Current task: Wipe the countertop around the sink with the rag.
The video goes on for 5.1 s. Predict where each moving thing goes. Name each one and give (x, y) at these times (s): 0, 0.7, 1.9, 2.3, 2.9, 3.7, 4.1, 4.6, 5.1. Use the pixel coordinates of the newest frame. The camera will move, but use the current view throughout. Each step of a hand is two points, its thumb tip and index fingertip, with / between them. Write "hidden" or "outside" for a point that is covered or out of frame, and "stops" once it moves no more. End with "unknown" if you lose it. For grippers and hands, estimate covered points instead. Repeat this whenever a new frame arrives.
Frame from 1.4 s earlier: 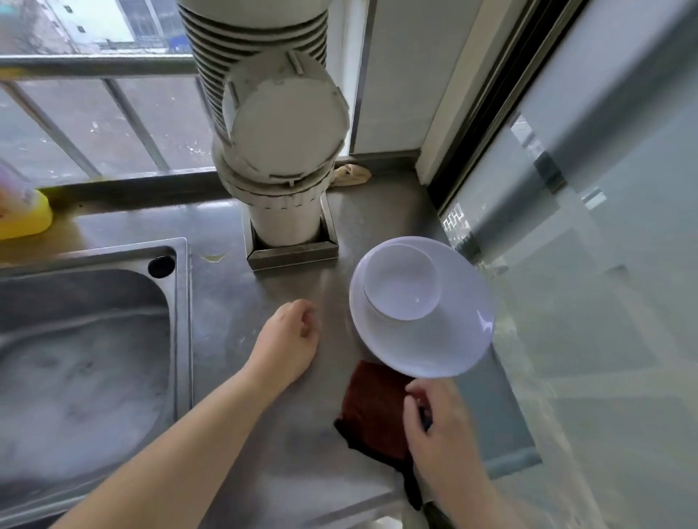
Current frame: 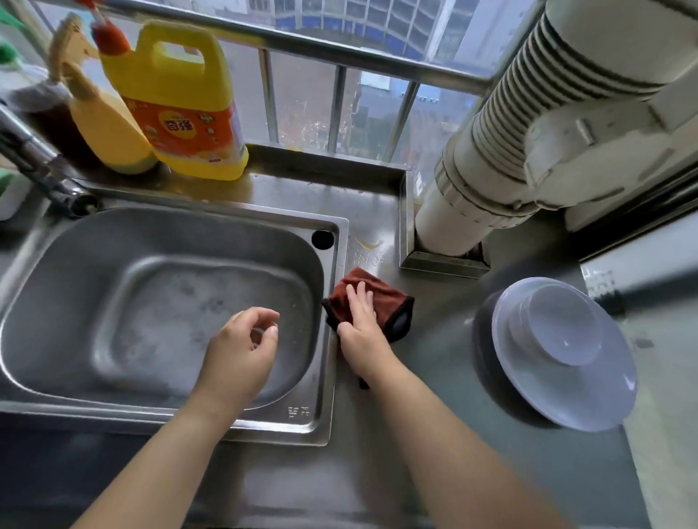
dark red rag with black trim: (369, 302) (374, 237) (205, 189) (172, 181) (336, 244) (316, 384) (73, 406) outside (26, 251)
left hand: (270, 327)/(278, 318) (252, 314)/(261, 305) (124, 255)/(132, 249) (110, 263)/(117, 256) (204, 293)/(212, 291) (150, 338)/(157, 336) outside outside outside
right hand: (343, 324)/(349, 282) (357, 251)/(375, 224) (189, 201)/(196, 185) (158, 197)/(152, 178) (337, 266)/(334, 249) (307, 423)/(303, 399) (63, 408)/(72, 386) outside (13, 276)/(28, 245)

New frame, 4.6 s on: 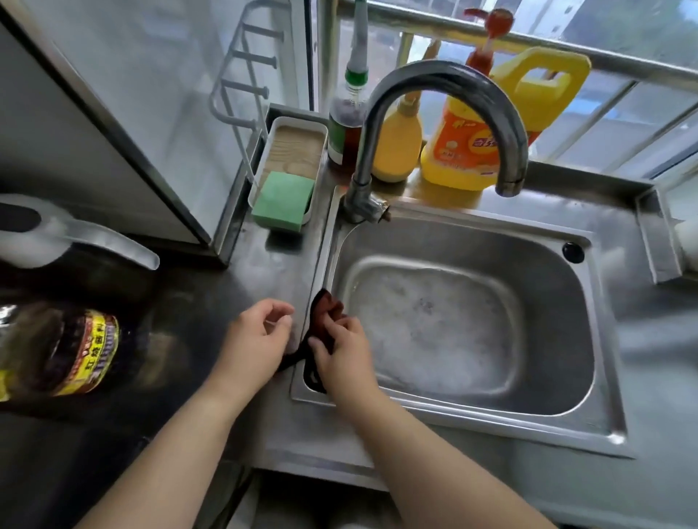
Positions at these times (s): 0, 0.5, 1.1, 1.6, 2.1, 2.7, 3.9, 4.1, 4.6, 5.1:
dark red rag with black trim: (323, 322) (331, 255) (341, 234) (417, 229) (444, 219) (560, 244) (443, 398) (363, 371) (408, 368) (258, 266)
left hand: (286, 318)/(296, 313) (303, 300)/(313, 293) (314, 307)/(326, 301) (358, 316)/(373, 308) (387, 315)/(404, 311) (417, 315)/(437, 301) (340, 330)/(353, 326) (334, 330)/(345, 326) (301, 326)/(311, 322) (221, 334)/(229, 325)
right hand: (312, 340)/(315, 313) (329, 277)/(327, 249) (349, 260)/(337, 234) (439, 250)/(435, 217) (438, 223)/(446, 224) (553, 247)/(554, 256) (433, 389)/(436, 397) (369, 374)/(359, 375) (398, 348)/(398, 364) (249, 301)/(258, 266)

